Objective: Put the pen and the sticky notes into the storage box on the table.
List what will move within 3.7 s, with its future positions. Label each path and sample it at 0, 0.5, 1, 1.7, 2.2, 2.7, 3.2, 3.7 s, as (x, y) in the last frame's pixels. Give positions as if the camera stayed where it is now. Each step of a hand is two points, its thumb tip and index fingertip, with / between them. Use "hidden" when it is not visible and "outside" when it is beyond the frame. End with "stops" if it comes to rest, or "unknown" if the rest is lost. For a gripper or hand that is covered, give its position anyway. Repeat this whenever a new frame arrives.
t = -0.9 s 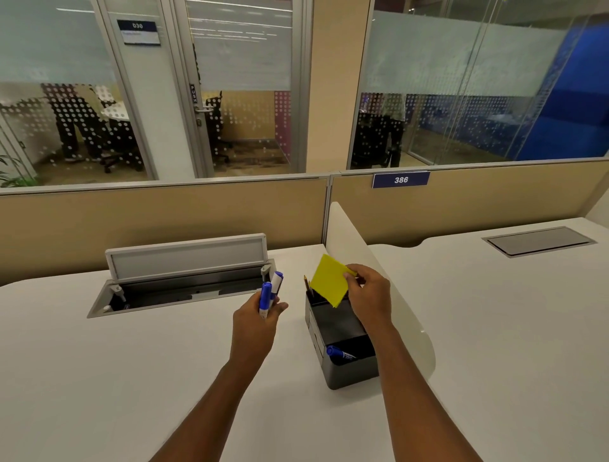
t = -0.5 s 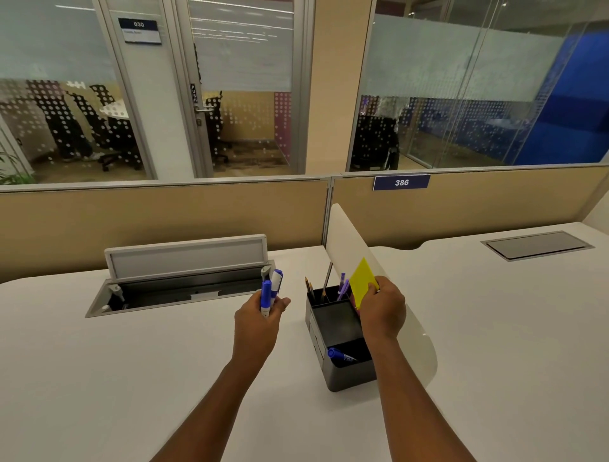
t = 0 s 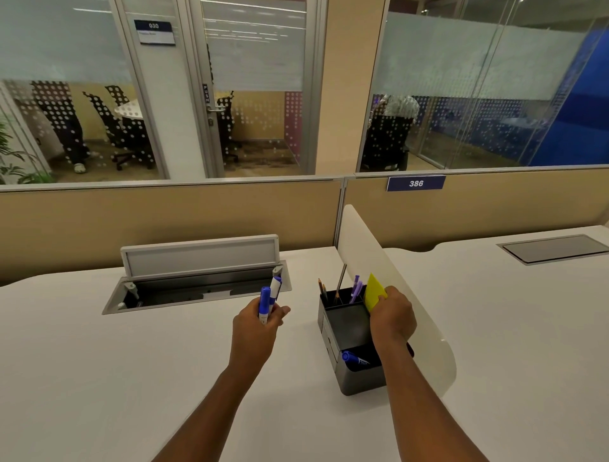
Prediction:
yellow sticky note pad: (374, 292) (369, 296) (370, 307) stops
bunch of blue and white marker pens: (268, 299) (275, 297) (285, 300) (293, 308) (301, 312) (329, 308) (368, 338) (365, 358)
left hand: (282, 306)/(274, 304) (288, 304)/(285, 304) (299, 306)/(287, 302) (295, 318)/(290, 309) (294, 327)/(296, 319) (315, 341)/(291, 305) (286, 346)/(268, 323) (271, 352)/(255, 332)
right hand: (385, 297)/(385, 298) (372, 291)/(371, 287) (313, 288)/(317, 278) (284, 307)/(285, 291) (288, 310)/(294, 295) (324, 299)/(332, 285) (369, 318)/(375, 307) (365, 333)/(367, 325)

